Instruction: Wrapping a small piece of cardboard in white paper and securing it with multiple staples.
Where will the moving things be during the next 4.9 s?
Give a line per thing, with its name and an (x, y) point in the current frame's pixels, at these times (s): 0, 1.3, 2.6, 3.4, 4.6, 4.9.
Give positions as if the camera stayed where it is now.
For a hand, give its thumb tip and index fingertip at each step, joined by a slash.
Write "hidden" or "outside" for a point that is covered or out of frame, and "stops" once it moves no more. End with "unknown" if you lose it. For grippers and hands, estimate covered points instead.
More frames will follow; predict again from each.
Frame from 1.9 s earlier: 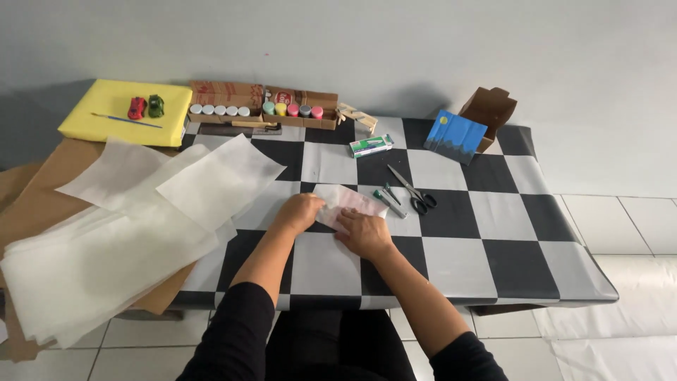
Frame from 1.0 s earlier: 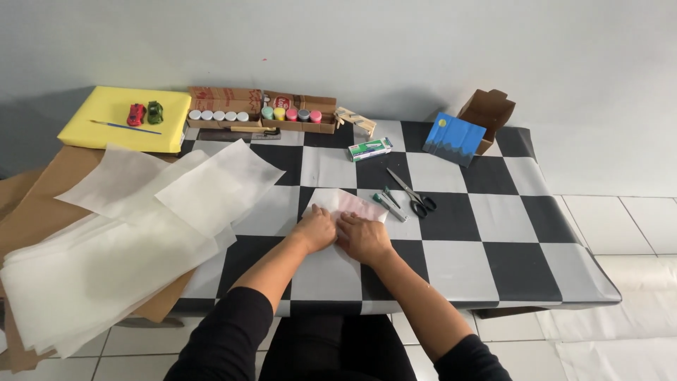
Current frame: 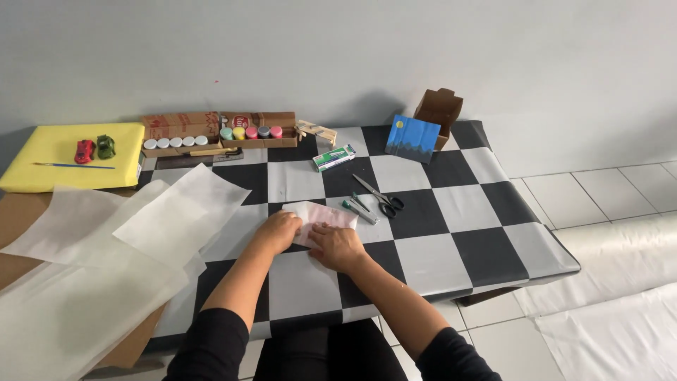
left hand: (299, 232)/(294, 234) (299, 239)/(296, 239) (279, 247)/(285, 243) (288, 228)/(287, 232) (295, 236)/(292, 232) (296, 237)/(292, 231)
right hand: (309, 251)/(308, 234) (311, 251)/(309, 234) (313, 244)/(312, 242) (313, 244)/(314, 230) (292, 236)/(297, 232) (295, 235)/(296, 235)

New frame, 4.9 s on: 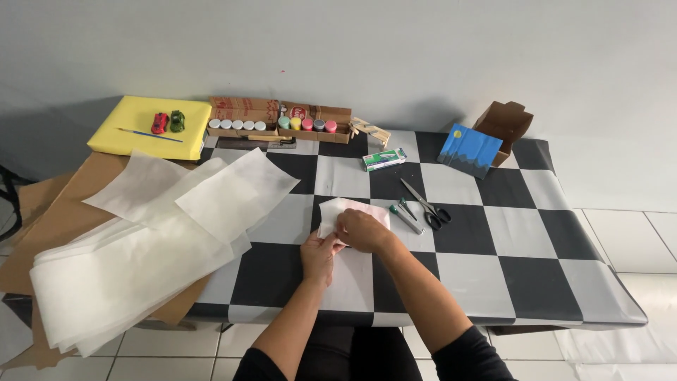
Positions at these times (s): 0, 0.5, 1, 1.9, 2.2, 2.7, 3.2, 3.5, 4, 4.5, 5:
small cardboard piece wrapped in white paper: (354, 216) (354, 242) (346, 259) (356, 259) (356, 259) (351, 255) (348, 259) (350, 258) (348, 253) (348, 257) (346, 260)
black-handled scissors: (426, 204) (420, 197) (401, 208) (361, 224) (366, 223) (381, 241) (378, 249) (382, 243) (387, 237) (377, 243) (375, 248)
left hand: (338, 233)/(335, 227) (326, 226)/(313, 213) (333, 240)/(322, 215) (356, 244)/(348, 233) (354, 248)/(352, 254) (329, 229)/(317, 221) (350, 236)/(344, 225) (347, 229)/(351, 216) (349, 222)/(355, 207) (345, 229)/(346, 212) (344, 234)/(342, 213)
right hand: (337, 231)/(339, 231) (422, 198)/(424, 191) (401, 214)/(399, 202) (361, 230)/(359, 216) (372, 229)/(367, 221) (372, 232)/(381, 238) (369, 242)/(384, 244) (372, 237)/(382, 243) (378, 236)/(384, 239) (369, 239)/(380, 240) (366, 244)/(377, 243)

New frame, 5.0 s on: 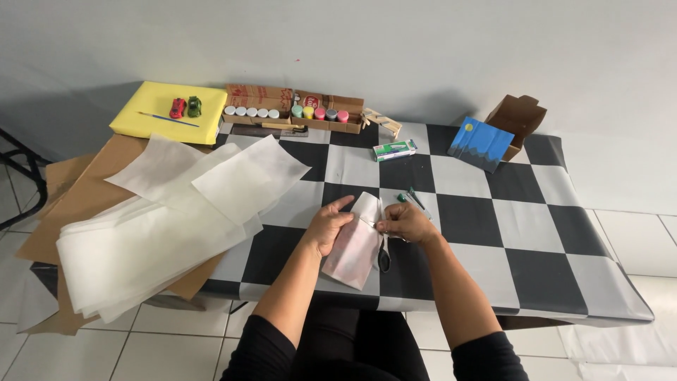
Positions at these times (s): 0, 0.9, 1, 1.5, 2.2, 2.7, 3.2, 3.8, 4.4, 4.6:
small cardboard piece wrapped in white paper: (354, 243) (361, 244) (361, 246) (360, 232) (364, 210) (371, 190) (359, 229) (360, 230) (359, 239) (361, 240)
black-handled scissors: (383, 234) (390, 234) (393, 234) (386, 217) (455, 215) stops
left hand: (353, 218)/(352, 198) (364, 226)/(366, 221) (364, 226)/(367, 221) (360, 213)/(358, 210) (352, 194)/(352, 190) (373, 192)/(377, 189) (341, 221)/(329, 195) (352, 219)/(346, 210) (352, 224)/(351, 214) (355, 226)/(354, 216)
right hand: (374, 230)/(384, 229) (377, 226)/(387, 227) (378, 226)/(386, 229) (378, 214)/(387, 211) (454, 205)/(464, 199) (378, 204)/(384, 184) (372, 231)/(377, 208) (371, 234)/(372, 211) (363, 224)/(366, 212) (364, 231)/(367, 218)

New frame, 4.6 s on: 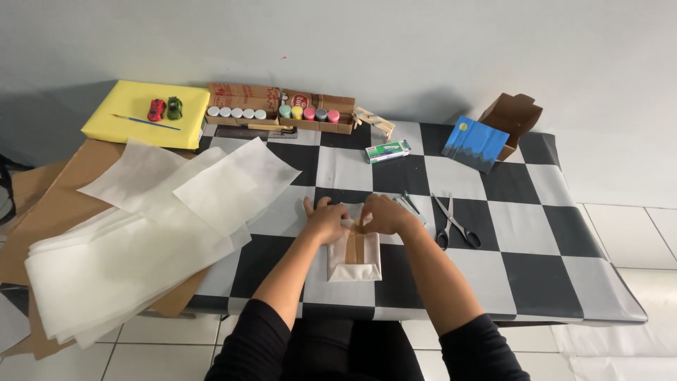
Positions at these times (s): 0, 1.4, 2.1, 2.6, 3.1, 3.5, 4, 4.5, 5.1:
small cardboard piece wrapped in white paper: (354, 246) (355, 250) (356, 250) (354, 253) (354, 254) (352, 257) (350, 257) (350, 258) (356, 263)
left hand: (348, 231)/(347, 221) (370, 229)/(364, 228) (337, 218)/(342, 217) (344, 235)/(347, 226) (346, 218)/(349, 217) (348, 207)/(347, 205) (345, 208)/(347, 205) (344, 234)/(343, 229) (340, 236)/(344, 237)
right hand: (357, 236)/(360, 222) (369, 240)/(370, 228) (369, 239)/(372, 228) (368, 241)/(364, 228) (367, 240)/(362, 229) (365, 240)/(363, 235) (364, 242)/(360, 235) (372, 245)/(359, 235) (366, 241)/(357, 234)

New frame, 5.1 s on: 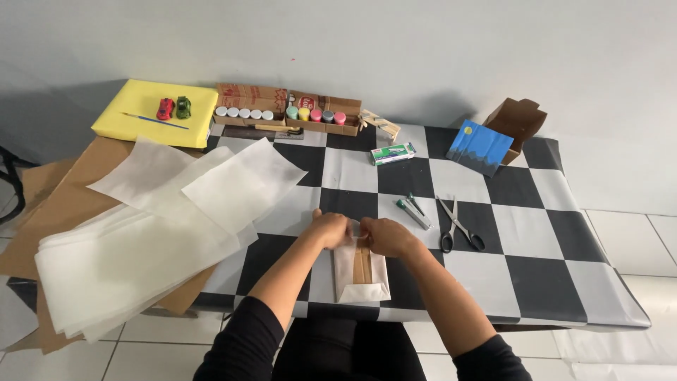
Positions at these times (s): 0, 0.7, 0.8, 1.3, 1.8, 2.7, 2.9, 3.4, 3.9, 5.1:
left hand: (346, 237)/(349, 238) (351, 239)/(353, 228) (351, 240)/(351, 231) (355, 252)/(352, 232) (358, 254)/(356, 236) (353, 216)/(355, 223) (352, 217)/(354, 224) (348, 227)/(345, 224) (346, 238)/(346, 235) (353, 246)/(350, 238)
right hand: (371, 242)/(362, 235) (371, 240)/(364, 236) (370, 242)/(363, 238) (378, 242)/(372, 229) (368, 248)/(368, 234) (372, 254)/(372, 241) (372, 254)/(369, 240) (369, 255)/(371, 242) (370, 255)/(364, 238) (370, 245)/(378, 244)

